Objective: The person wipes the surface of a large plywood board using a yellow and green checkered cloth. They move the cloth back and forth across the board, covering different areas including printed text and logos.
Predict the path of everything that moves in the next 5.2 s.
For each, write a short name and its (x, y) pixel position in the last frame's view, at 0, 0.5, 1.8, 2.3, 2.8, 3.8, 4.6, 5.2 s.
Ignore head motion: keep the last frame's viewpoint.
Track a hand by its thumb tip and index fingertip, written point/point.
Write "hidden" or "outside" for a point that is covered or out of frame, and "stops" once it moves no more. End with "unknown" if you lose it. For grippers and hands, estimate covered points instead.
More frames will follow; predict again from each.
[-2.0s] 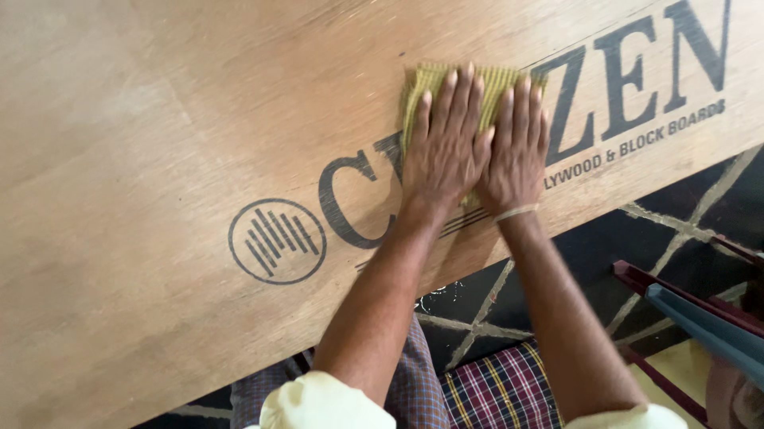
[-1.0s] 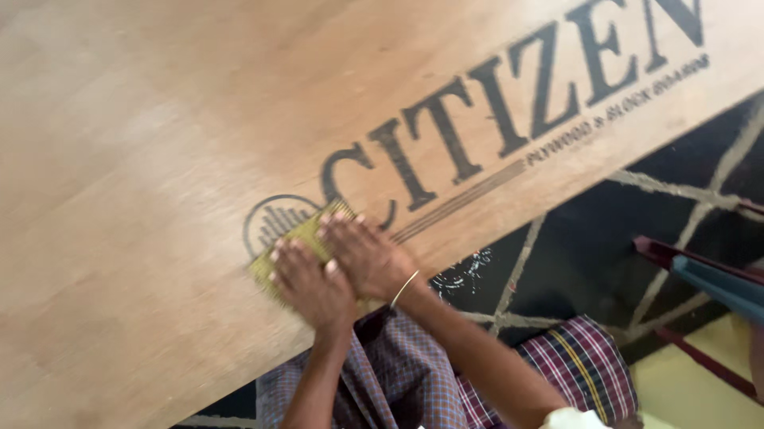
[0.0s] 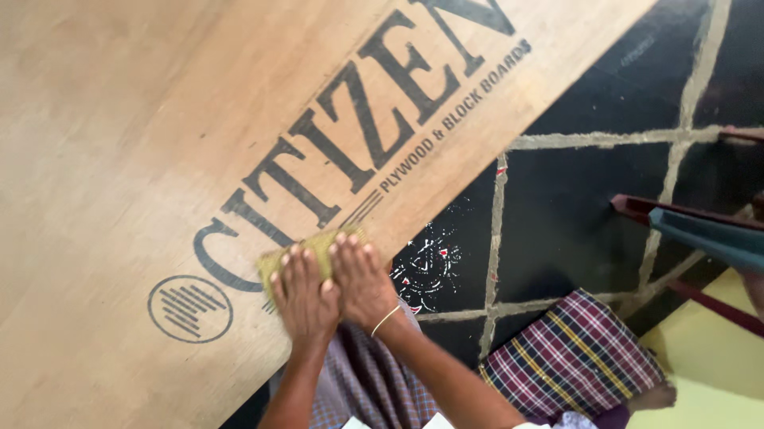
yellow and green checkered cloth: (325, 276) (263, 235) (108, 102) (29, 85) outside (121, 129) (354, 97) outside
left hand: (329, 278)/(307, 248) (275, 237)/(242, 218) (95, 92)/(53, 72) unknown
right hand: (334, 280)/(337, 242) (277, 240)/(268, 201) (116, 96)/(87, 44) unknown

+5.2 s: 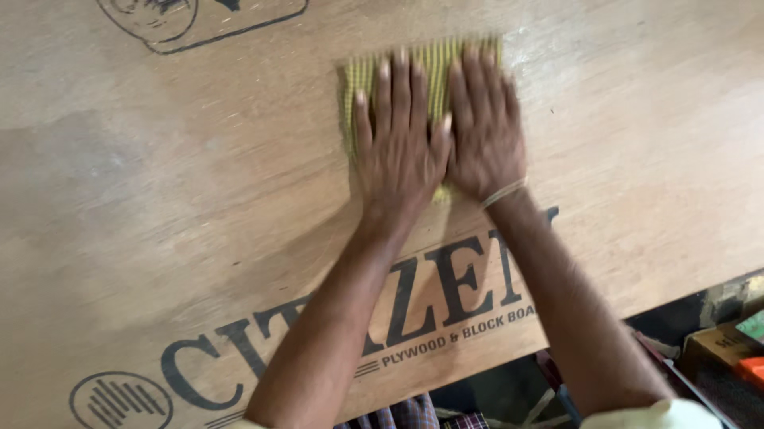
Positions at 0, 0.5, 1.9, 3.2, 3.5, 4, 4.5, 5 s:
yellow and green checkered cloth: (427, 119) (496, 38) (475, 242) (249, 394) outside outside outside (358, 356)
right hand: (437, 124)/(461, 67) (509, 25)/(531, 10) (491, 246)/(504, 203) (260, 402)/(262, 357) outside/(146, 403) outside outside/(132, 427) (374, 358)/(371, 315)

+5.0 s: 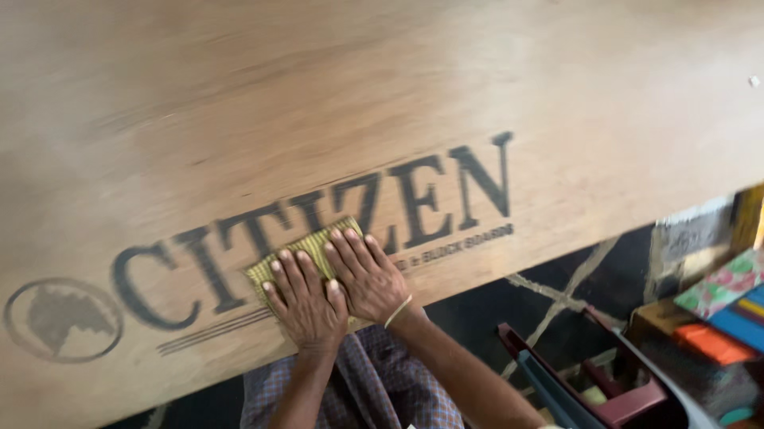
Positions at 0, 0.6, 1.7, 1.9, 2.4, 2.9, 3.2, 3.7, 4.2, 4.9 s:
yellow and green checkered cloth: (318, 279) (558, 176) (515, 122) (510, 89) (241, 93) outside outside outside (505, 80) outside
left hand: (330, 279)/(295, 252) (574, 178)/(565, 139) (526, 124)/(511, 83) (523, 82)/(512, 37) (241, 89)/(188, 67) outside outside outside (516, 70)/(485, 30) outside
right hand: (333, 282)/(331, 241) (567, 178)/(595, 149) (523, 125)/(547, 88) (513, 87)/(546, 46) (244, 92)/(220, 40) outside outside outside (507, 75)/(520, 23) outside

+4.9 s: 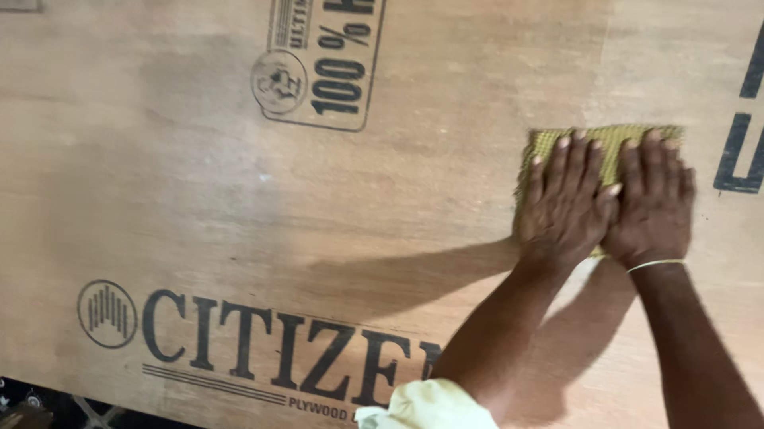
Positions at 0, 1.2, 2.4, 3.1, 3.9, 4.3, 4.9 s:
yellow and green checkered cloth: (600, 191) (532, 312) (393, 190) (398, 185) (383, 266) (384, 238) (401, 225)
left hand: (611, 187)/(593, 141) (543, 333)/(543, 277) (397, 187)/(380, 149) (402, 182)/(384, 143) (373, 255)/(360, 215) (364, 228)/(344, 188) (364, 201)/(341, 161)
right hand: (608, 191)/(630, 140) (538, 320)/(579, 290) (404, 187)/(414, 141) (408, 182)/(419, 135) (374, 255)/(386, 214) (363, 228)/(376, 184) (374, 221)/(391, 183)

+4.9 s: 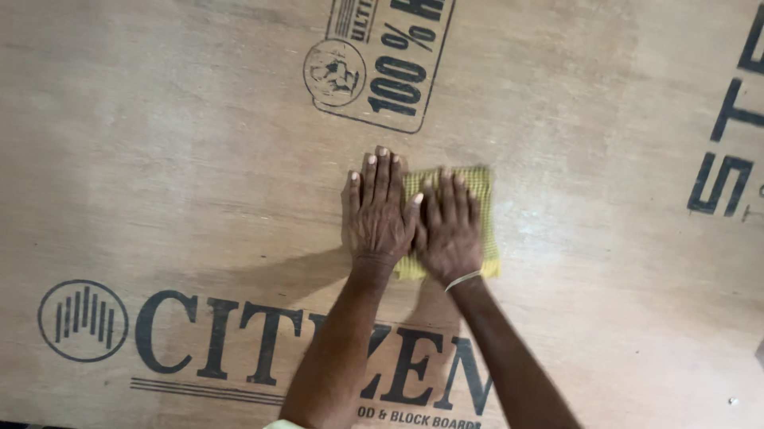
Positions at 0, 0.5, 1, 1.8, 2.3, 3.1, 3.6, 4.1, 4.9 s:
yellow and green checkered cloth: (445, 223) (456, 173) (499, 172) (511, 206) (534, 139) (536, 224) (574, 152) (490, 140) (503, 128)
left hand: (418, 198)/(395, 157) (410, 191)/(394, 151) (409, 191)/(394, 153) (414, 193)/(398, 154) (416, 194)/(400, 155) (421, 200)/(421, 158) stops
right hand: (418, 218)/(435, 181) (434, 157)/(463, 121) (468, 160)/(501, 125) (480, 195)/(524, 161) (488, 129)/(535, 96) (503, 212)/(550, 182) (537, 140)/(584, 111) (456, 137)/(496, 97) (467, 127)/(501, 88)

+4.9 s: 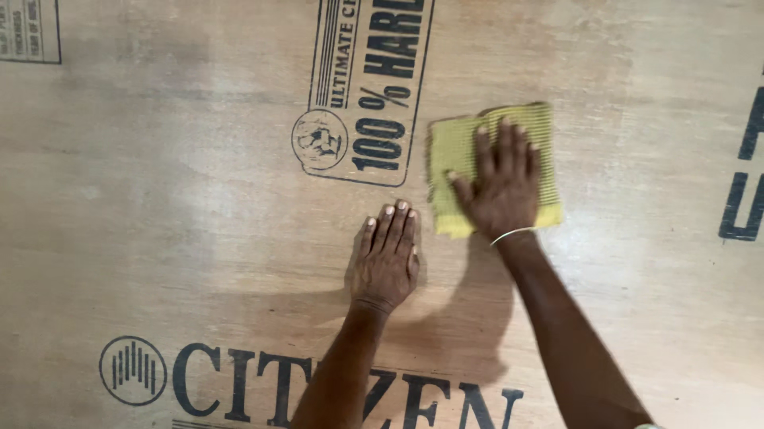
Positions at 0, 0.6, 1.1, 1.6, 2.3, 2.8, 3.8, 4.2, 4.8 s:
yellow and green checkered cloth: (494, 169) (612, 230) (682, 244) (639, 192) (651, 175) outside outside (611, 205) outside
left hand: (413, 251)/(410, 209) (415, 242)/(410, 203) (534, 227)/(527, 185) (529, 225)/(521, 185) (527, 227)/(517, 186) (527, 225)/(518, 185) (533, 226)/(519, 188) (530, 226)/(517, 185) (539, 225)/(524, 184)
right hand: (456, 173)/(489, 128) (574, 210)/(630, 182) (641, 221)/(701, 202) (602, 188)/(649, 152) (611, 168)/(654, 127) outside outside (576, 201)/(612, 161) (746, 269)/outside

